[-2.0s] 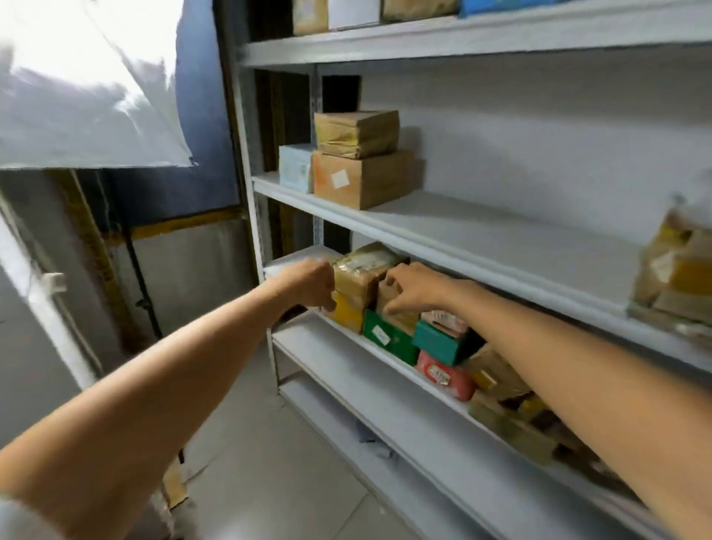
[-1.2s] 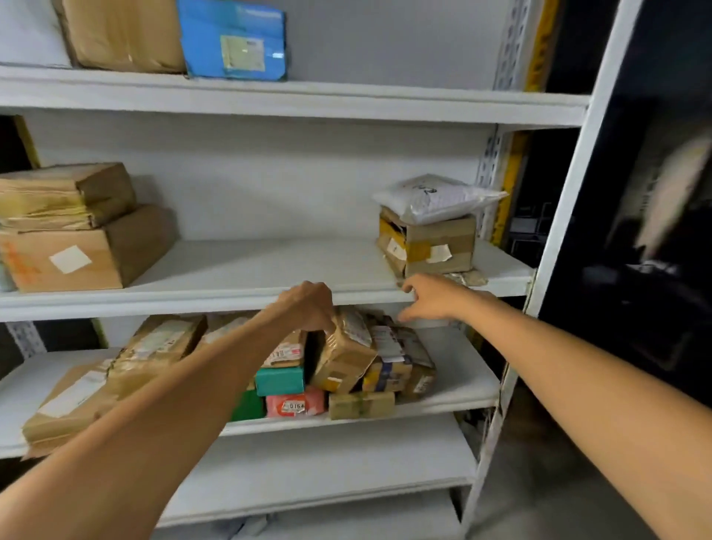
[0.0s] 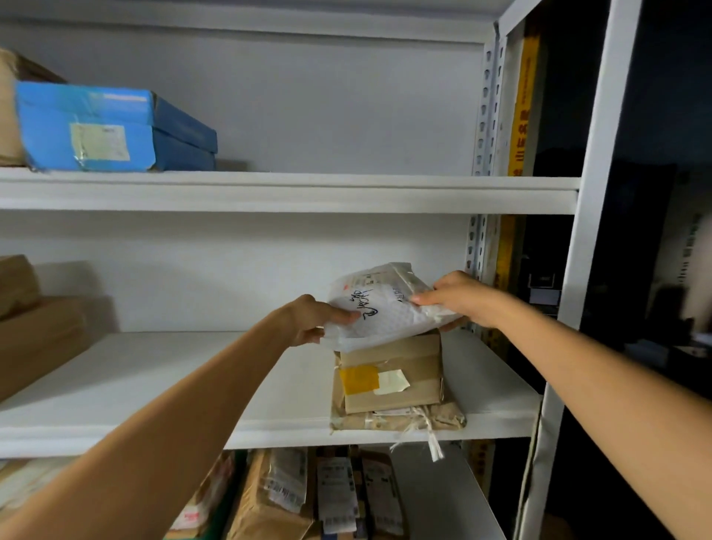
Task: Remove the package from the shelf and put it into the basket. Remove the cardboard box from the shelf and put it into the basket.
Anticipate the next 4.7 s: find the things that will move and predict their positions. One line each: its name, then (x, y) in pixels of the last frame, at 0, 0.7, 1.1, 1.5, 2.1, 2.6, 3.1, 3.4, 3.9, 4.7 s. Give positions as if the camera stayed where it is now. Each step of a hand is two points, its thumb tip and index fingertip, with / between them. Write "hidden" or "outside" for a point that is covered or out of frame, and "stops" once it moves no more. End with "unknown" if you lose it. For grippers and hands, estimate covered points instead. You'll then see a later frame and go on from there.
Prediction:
white bubble mailer package: (382, 305) (326, 315) (423, 456) hidden hidden hidden hidden hidden hidden hidden
left hand: (363, 321)/(341, 321) (315, 338)/(337, 299) (387, 483)/(418, 376) unknown
right hand: (405, 301)/(425, 307) (375, 352)/(397, 319) outside/(606, 483) unknown

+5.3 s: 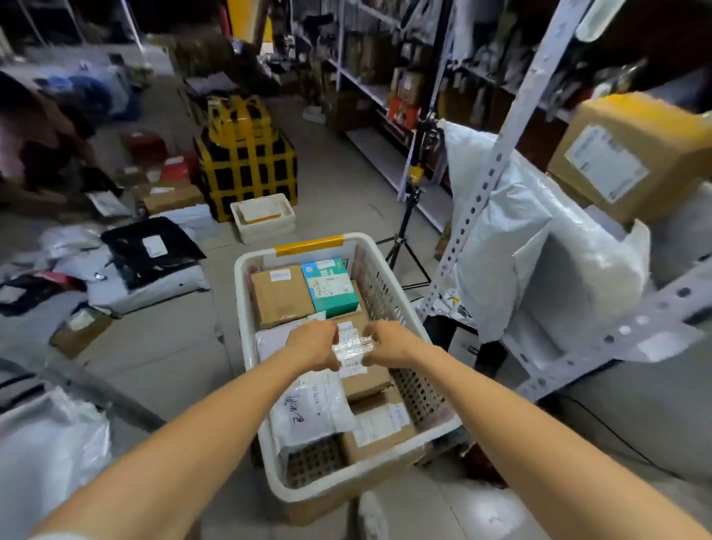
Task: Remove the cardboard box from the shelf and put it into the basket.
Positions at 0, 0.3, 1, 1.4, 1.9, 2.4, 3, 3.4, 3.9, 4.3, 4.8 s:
left hand: (339, 366)/(335, 339) (440, 382)/(441, 350) outside unknown
right hand: (363, 358)/(364, 332) (484, 382)/(496, 369) unknown

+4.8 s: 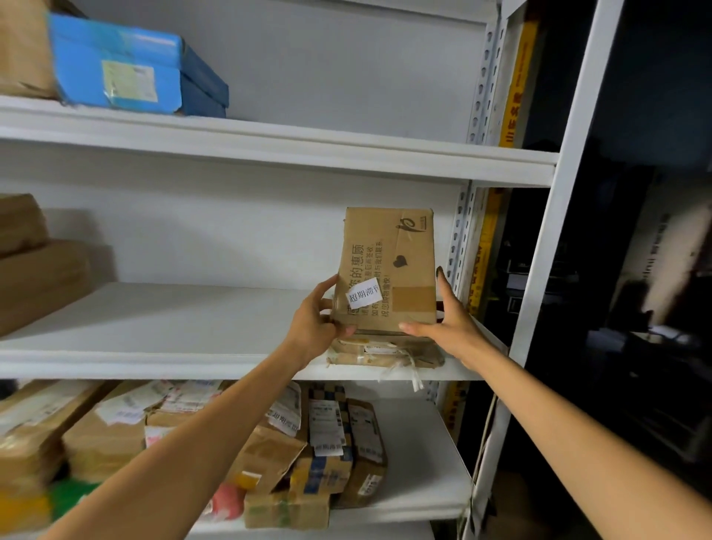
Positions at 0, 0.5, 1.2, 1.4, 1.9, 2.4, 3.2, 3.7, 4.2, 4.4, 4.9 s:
cardboard box with heart print and yellow tape: (387, 274) (435, 315) outside outside hidden hidden hidden hidden hidden hidden hidden
left hand: (347, 332)/(341, 279) (365, 387)/(370, 315) outside outside unknown
right hand: (396, 328)/(435, 268) (426, 402)/(482, 326) outside outside unknown

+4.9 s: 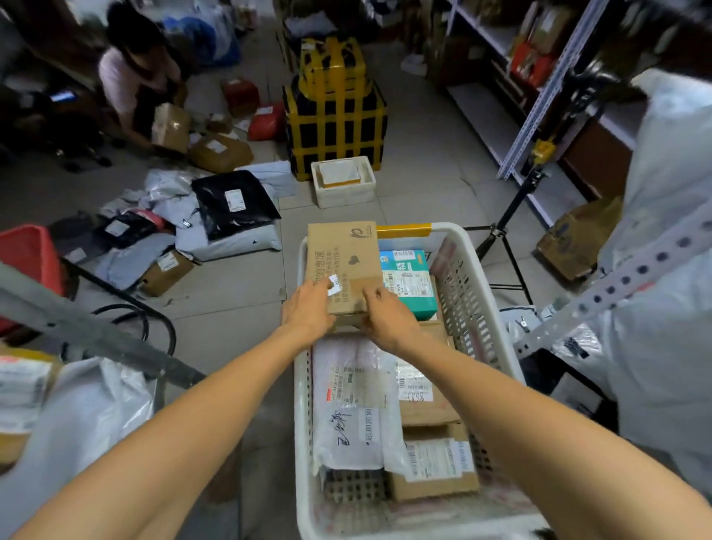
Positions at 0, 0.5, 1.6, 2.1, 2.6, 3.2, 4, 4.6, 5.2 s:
left hand: (333, 316)/(329, 284) (332, 328)/(315, 304) unknown
right hand: (367, 322)/(365, 293) (383, 323)/(374, 294) unknown

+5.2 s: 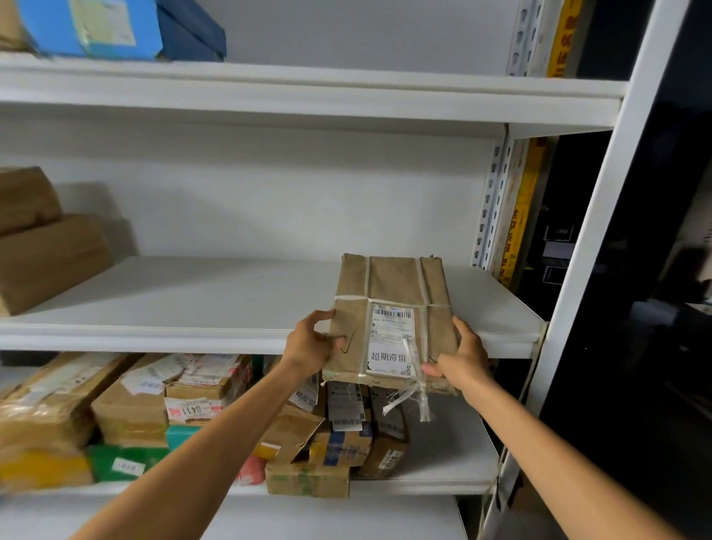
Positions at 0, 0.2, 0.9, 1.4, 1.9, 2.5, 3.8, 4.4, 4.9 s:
flat brown box tied with string: (392, 321) (391, 322) (385, 347) (413, 457) hidden hidden hidden hidden hidden
left hand: (341, 341)/(333, 314) (342, 352)/(331, 310) (322, 390)/(329, 332) (335, 478)/(363, 403) outside unknown
right hand: (420, 370)/(454, 319) (425, 369)/(453, 320) (422, 410)/(451, 349) outside/(524, 515) unknown

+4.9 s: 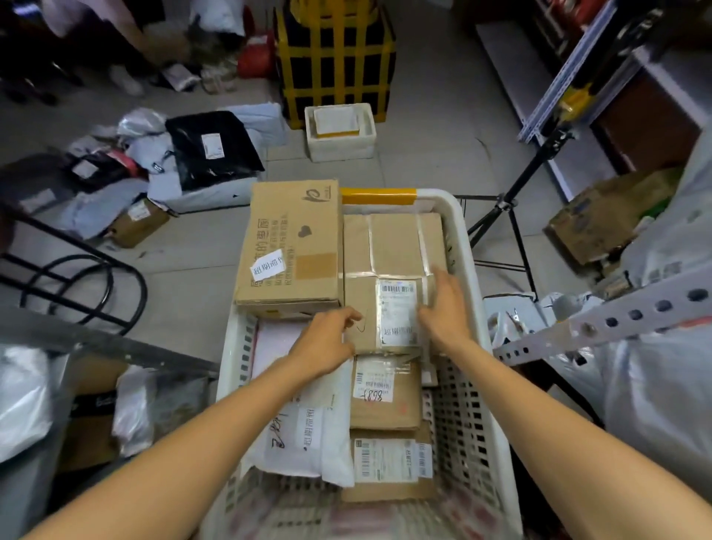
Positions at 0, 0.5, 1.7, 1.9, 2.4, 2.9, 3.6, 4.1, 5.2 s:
flat brown box tied with string: (393, 282) (381, 313) hidden hidden hidden hidden hidden hidden hidden
left hand: (350, 344)/(360, 312) (338, 356)/(355, 313) unknown
right hand: (419, 309)/(429, 269) (395, 359)/(408, 321) unknown

